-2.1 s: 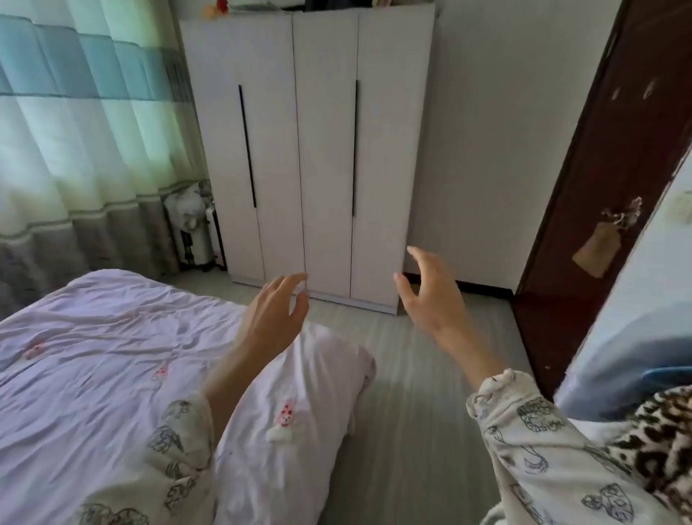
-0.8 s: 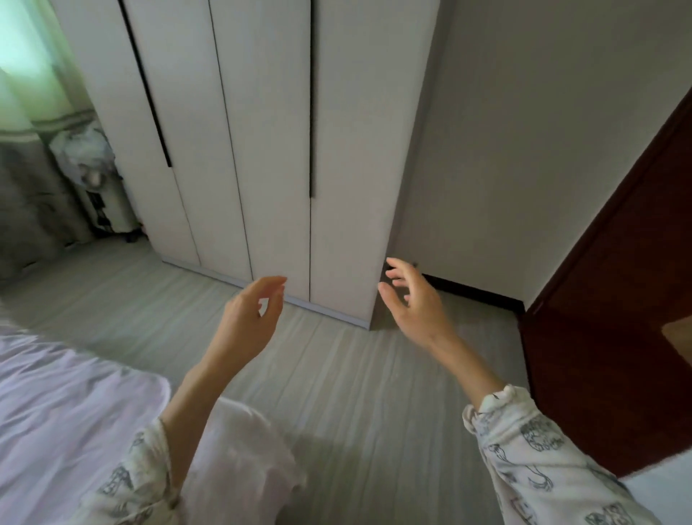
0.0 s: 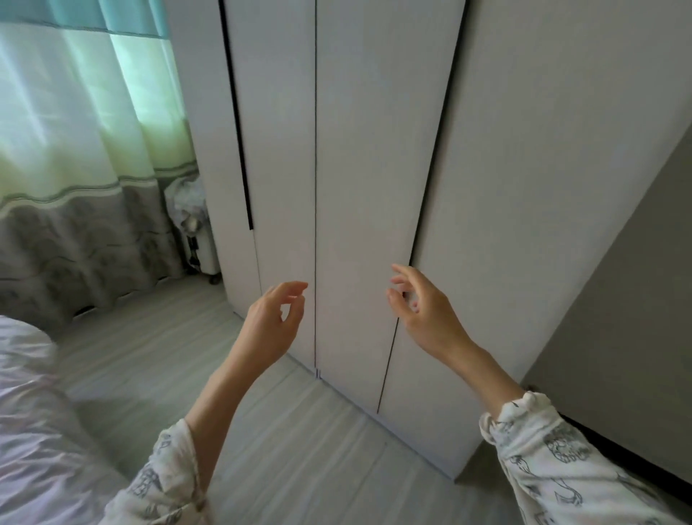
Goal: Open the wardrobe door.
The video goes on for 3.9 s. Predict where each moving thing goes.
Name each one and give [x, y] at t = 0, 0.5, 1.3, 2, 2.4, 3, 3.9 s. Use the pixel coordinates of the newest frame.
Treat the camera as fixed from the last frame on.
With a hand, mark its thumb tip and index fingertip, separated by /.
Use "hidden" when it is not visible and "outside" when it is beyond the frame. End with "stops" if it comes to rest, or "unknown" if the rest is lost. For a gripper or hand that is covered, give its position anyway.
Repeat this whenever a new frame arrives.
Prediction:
wardrobe door with long black handle: [215, 146] [215, 146] [215, 146] [215, 101] [212, 99] [196, 101] [154, 107]
left hand: [299, 297]/[308, 284] [267, 202]/[269, 196] [216, 142]/[220, 138] [233, 122]/[233, 108] [228, 119]/[234, 107] [192, 121]/[200, 107] [112, 116]/[118, 102]
right hand: [386, 289]/[388, 264] [325, 188]/[323, 176] [247, 132]/[248, 124] [249, 118]/[246, 99] [249, 117]/[245, 99] [208, 119]/[207, 110] [136, 123]/[128, 110]

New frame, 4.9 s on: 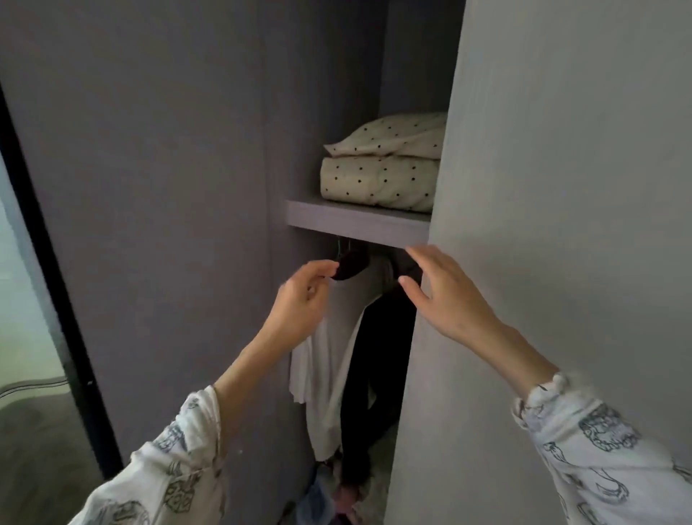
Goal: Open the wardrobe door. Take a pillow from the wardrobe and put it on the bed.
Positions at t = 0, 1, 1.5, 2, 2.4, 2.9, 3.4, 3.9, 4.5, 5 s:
plain pale wardrobe door: [562, 260] [549, 275] [593, 357] outside outside outside stops
cream polka-dot pillow: [398, 135] [398, 135] [398, 135] [398, 135] [398, 135] [398, 135] [398, 135] [461, 129] [485, 121] [486, 121]
left hand: [318, 285]/[337, 267] [405, 263]/[430, 227] [398, 361]/[478, 305] unknown
right hand: [401, 277]/[405, 244] [445, 316]/[477, 269] [454, 450]/[483, 378] unknown

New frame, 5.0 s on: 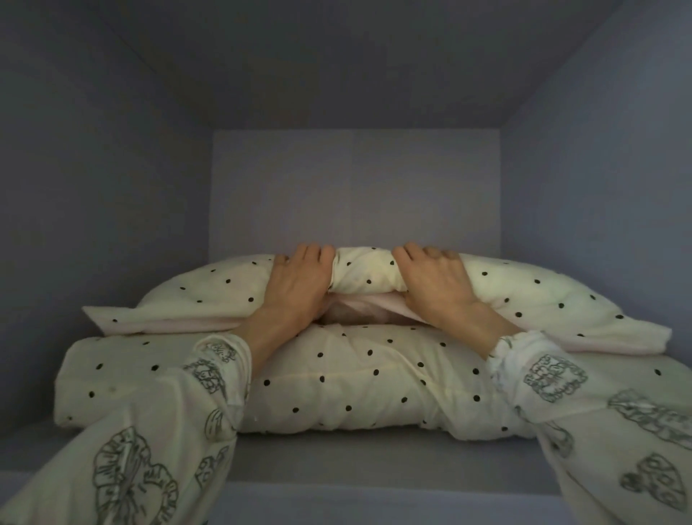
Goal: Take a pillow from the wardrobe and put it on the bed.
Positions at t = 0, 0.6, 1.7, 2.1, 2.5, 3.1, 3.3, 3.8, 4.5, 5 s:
cream polka-dot pillow: [368, 281] [401, 234] [345, 467] [375, 458] [375, 522] outside outside outside hidden hidden
left hand: [328, 287]/[326, 259] [318, 259]/[333, 222] outside/[342, 485] outside/[345, 487] [285, 397]/[263, 311] outside/[132, 520] outside/[108, 504] outside outside unknown
right hand: [405, 283]/[401, 258] [491, 239]/[470, 200] outside/[501, 508] outside/[435, 445] outside/[439, 486] outside/[489, 443] [486, 523]/[540, 428] outside/[569, 506] outside unknown

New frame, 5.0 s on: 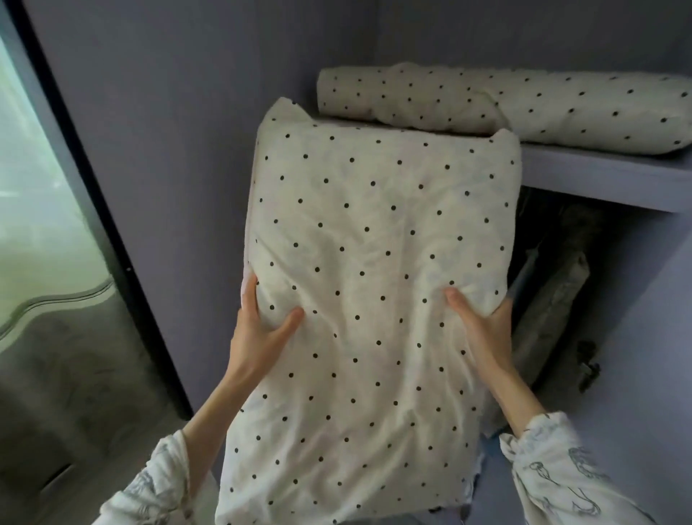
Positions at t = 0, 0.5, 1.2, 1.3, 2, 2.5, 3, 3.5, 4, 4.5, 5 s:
cream polka-dot pillow: [370, 314] outside outside outside hidden hidden hidden hidden hidden hidden hidden
left hand: [303, 308]/[262, 264] outside/[63, 493] unknown
right hand: [445, 293]/[481, 281] [322, 451]/[362, 422] outside outside unknown

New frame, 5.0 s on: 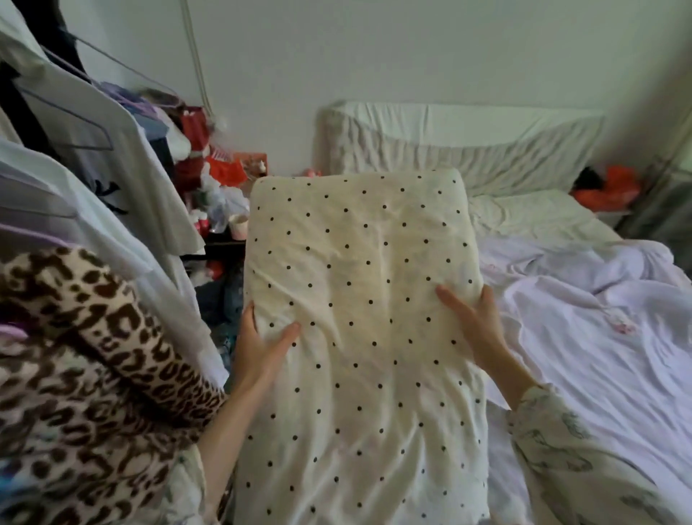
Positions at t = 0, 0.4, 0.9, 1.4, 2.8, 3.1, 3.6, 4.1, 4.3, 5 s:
cream polka-dot pillow: [362, 341] [371, 288] [354, 233] [364, 200] [410, 246] [406, 254] [408, 244] [406, 242] [404, 238] [409, 233]
left hand: [299, 321]/[253, 296] [317, 228]/[288, 214] [331, 160]/[309, 153] [349, 122]/[336, 113] [416, 170]/[418, 168] [400, 186]/[395, 187] [411, 170]/[409, 171] [398, 176]/[398, 168] [396, 175]/[395, 168] [386, 192]/[395, 188]
right hand: [437, 284]/[463, 282] [425, 215]/[446, 220] [405, 154]/[420, 162] [406, 134]/[418, 145] [445, 197]/[449, 211] [423, 208]/[435, 220] [424, 197]/[433, 209] [412, 199]/[417, 217] [407, 192]/[410, 208] [388, 199]/[398, 199]

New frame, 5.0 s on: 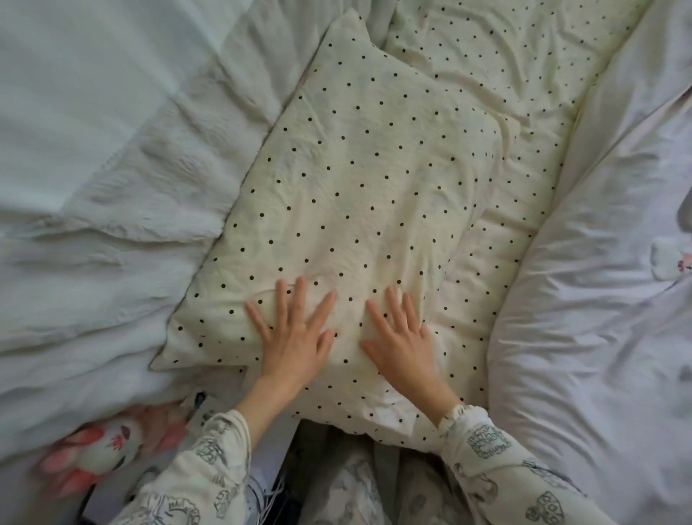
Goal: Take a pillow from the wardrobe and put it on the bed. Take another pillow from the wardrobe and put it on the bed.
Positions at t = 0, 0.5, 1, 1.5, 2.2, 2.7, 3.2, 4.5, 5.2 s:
left hand: [334, 327]/[332, 288] [335, 395]/[358, 357] [451, 375]/[447, 361] outside unknown
right hand: [362, 341]/[369, 301] [380, 384]/[371, 342] [587, 437]/[567, 414] outside unknown

